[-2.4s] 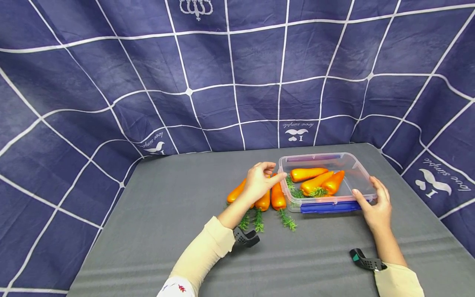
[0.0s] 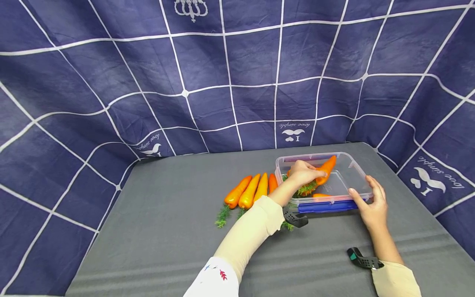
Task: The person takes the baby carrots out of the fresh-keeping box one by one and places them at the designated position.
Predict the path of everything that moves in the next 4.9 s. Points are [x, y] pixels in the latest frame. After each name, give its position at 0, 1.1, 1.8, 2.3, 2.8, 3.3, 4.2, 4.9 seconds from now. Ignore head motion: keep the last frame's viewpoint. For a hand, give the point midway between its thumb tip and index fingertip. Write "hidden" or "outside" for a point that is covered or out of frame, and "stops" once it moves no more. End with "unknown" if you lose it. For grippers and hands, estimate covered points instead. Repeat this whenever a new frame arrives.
orange toy carrot with green leaves: [326, 170] [305, 159] [276, 167] [255, 172] [242, 179] [224, 184] [223, 193] [223, 192]
left hand: [323, 176] [298, 166] [269, 174] [249, 179] [233, 187] [216, 192] [214, 200] [221, 190]

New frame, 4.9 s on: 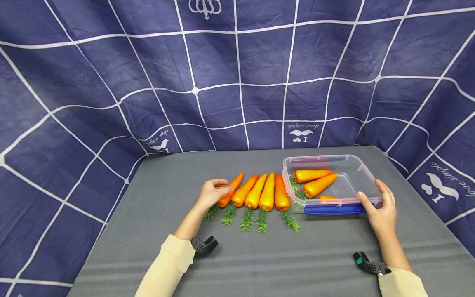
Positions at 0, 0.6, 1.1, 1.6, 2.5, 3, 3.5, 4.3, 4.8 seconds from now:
orange toy carrot with green leaves: [326, 198] [326, 198] [326, 198] [326, 198] [326, 198] [331, 197] [336, 196] [335, 167] [316, 157]
left hand: [228, 188] [260, 178] [294, 173] [316, 176] [332, 199] [329, 201] [327, 198] [321, 174] [305, 167]

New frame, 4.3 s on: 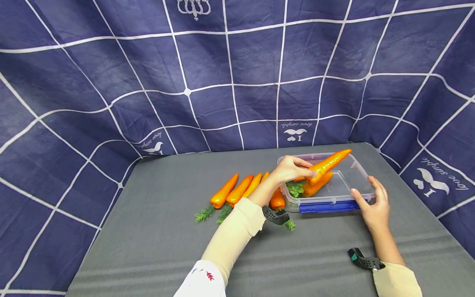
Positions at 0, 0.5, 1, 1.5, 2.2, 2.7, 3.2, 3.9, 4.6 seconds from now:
orange toy carrot with green leaves: [327, 165] [308, 155] [285, 153] [257, 162] [232, 174] [217, 182] [206, 189] [208, 191] [206, 192]
left hand: [315, 172] [299, 165] [276, 164] [250, 172] [223, 184] [208, 192] [196, 196] [200, 196] [221, 180]

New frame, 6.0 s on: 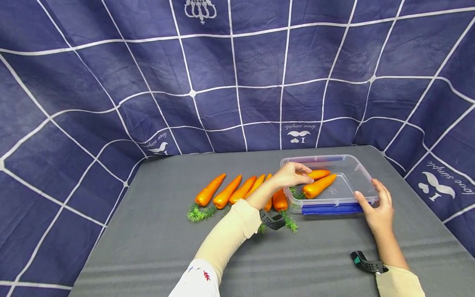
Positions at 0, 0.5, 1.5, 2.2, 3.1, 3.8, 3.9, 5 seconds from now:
yellow-orange toy carrot with green leaves: [318, 186] [318, 186] [321, 184] [322, 185] [325, 168] [318, 153] [314, 152] [278, 164]
left hand: [313, 179] [319, 180] [317, 192] [317, 190] [321, 173] [312, 159] [309, 158] [269, 172]

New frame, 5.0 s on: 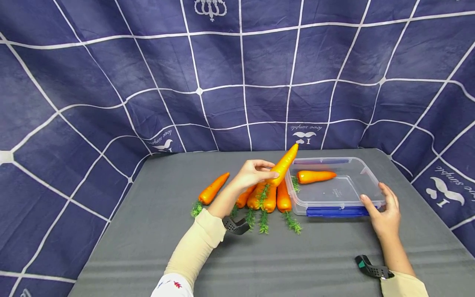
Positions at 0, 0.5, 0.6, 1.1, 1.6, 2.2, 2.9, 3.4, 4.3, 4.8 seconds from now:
yellow-orange toy carrot with green leaves: [284, 165] [266, 171] [260, 172] [233, 175] [207, 180] [196, 185] [202, 189] stops
left hand: [275, 172] [257, 178] [252, 179] [226, 182] [199, 187] [187, 191] [192, 194] [193, 190] [243, 170] [274, 168]

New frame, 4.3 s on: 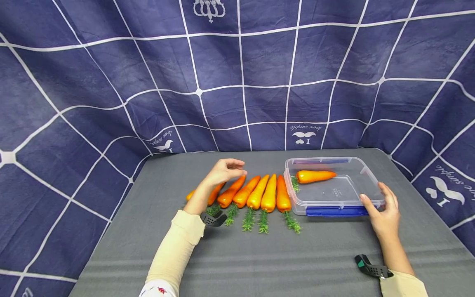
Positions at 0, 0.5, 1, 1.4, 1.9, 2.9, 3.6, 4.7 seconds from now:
orange toy carrot with green leaves: [315, 176] [315, 176] [315, 176] [315, 176] [315, 176] [319, 176] [324, 177] [322, 167]
left hand: [242, 170] [273, 167] [298, 166] [309, 167] [316, 169] [309, 180] [317, 181] [317, 172]

